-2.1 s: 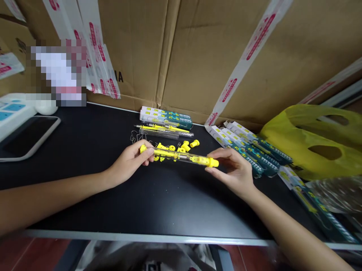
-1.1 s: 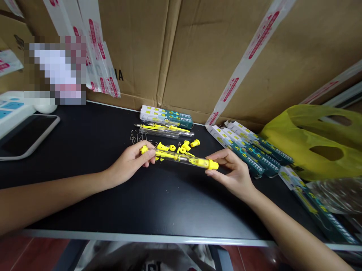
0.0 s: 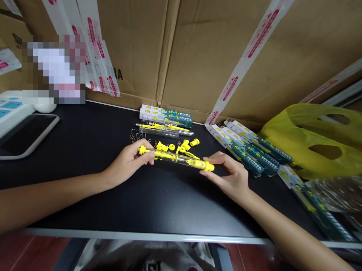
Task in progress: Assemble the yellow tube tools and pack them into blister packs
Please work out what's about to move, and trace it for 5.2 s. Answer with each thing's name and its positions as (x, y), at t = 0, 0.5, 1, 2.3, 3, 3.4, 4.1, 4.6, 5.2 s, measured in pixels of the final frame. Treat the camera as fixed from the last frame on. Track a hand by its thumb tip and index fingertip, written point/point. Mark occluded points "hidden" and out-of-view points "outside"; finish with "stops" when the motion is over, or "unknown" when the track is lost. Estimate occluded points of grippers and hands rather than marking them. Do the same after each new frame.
left hand: (156, 153)/(153, 155) (155, 155)/(154, 151) (155, 154)/(150, 160) (159, 167)/(152, 168) (160, 168)/(152, 168) (158, 159)/(155, 157) (156, 154)/(150, 155) stops
right hand: (201, 172)/(205, 164) (202, 170)/(205, 164) (200, 175)/(206, 167) (207, 164)/(206, 153) (210, 164)/(207, 153) (208, 166)/(208, 155) (204, 169)/(204, 158) (205, 171)/(208, 162) (203, 169)/(205, 161)

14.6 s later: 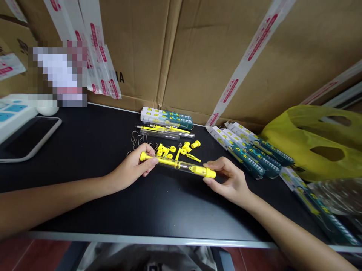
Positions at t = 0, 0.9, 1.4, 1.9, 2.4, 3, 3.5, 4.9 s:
right hand: (204, 178)/(206, 171) (205, 174)/(211, 163) (215, 172)/(218, 166) (212, 174)/(215, 166) (203, 172)/(205, 162) (202, 175)/(205, 166) (200, 175)/(204, 167) (200, 176)/(203, 168)

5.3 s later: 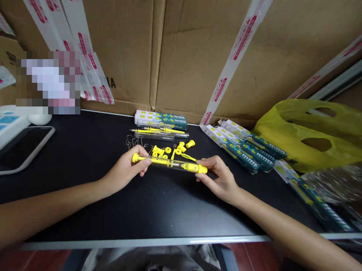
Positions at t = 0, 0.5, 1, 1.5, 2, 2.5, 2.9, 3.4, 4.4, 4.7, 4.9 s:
clear tube spring scale with yellow caps: (170, 163) (169, 162) (171, 163) (169, 164) (169, 165) (168, 174) (155, 184) (110, 129) (121, 147) (129, 166) (134, 180)
metal wire loop handle: hidden hidden hidden hidden hidden hidden hidden hidden hidden (151, 172) (165, 170)
left hand: (152, 160)/(146, 161) (146, 153)/(148, 159) (150, 159)/(145, 162) (151, 159)/(145, 160) (151, 159)/(145, 160) (158, 178)/(153, 176) (158, 185)/(163, 190) (112, 121)/(117, 126) (122, 128)/(129, 127) (139, 147)/(142, 149) (150, 161)/(149, 165)
right hand: (197, 176)/(197, 167) (197, 174)/(199, 164) (198, 174)/(199, 166) (196, 177)/(196, 169) (195, 180)/(196, 171) (195, 176)/(193, 169) (186, 176)/(179, 170) (143, 151)/(139, 148) (135, 155)/(137, 159) (147, 163)/(155, 160) (167, 159)/(175, 160)

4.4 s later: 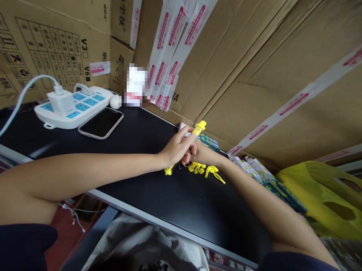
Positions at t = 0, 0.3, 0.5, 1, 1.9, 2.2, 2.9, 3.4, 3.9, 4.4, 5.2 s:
clear tube spring scale with yellow caps: (186, 148) (186, 165) (185, 177) (184, 190) (197, 183) (197, 183) (195, 179) (194, 178) (195, 180) (195, 178) (200, 184)
metal wire loop handle: hidden (200, 176) (216, 179) (220, 180) (228, 166) (226, 165) (226, 165) (228, 164) (226, 164) (226, 165) (225, 173)
left hand: (197, 134)/(199, 135) (202, 153)/(202, 155) (204, 167)/(201, 170) (208, 183)/(201, 185) (217, 166)/(214, 174) (217, 165)/(213, 174) (213, 165)/(213, 176) (214, 166)/(212, 177) (215, 166)/(211, 178) (216, 169)/(210, 178) (223, 180)/(211, 177)
right hand: (182, 158)/(183, 161) (201, 168)/(204, 168) (224, 171)/(227, 174) (225, 175)/(230, 179) (222, 169)/(224, 174) (219, 169)/(220, 174) (221, 171)/(222, 175) (225, 170)/(224, 175) (224, 170)/(221, 176) (223, 171)/(221, 178) (221, 178)/(219, 175)

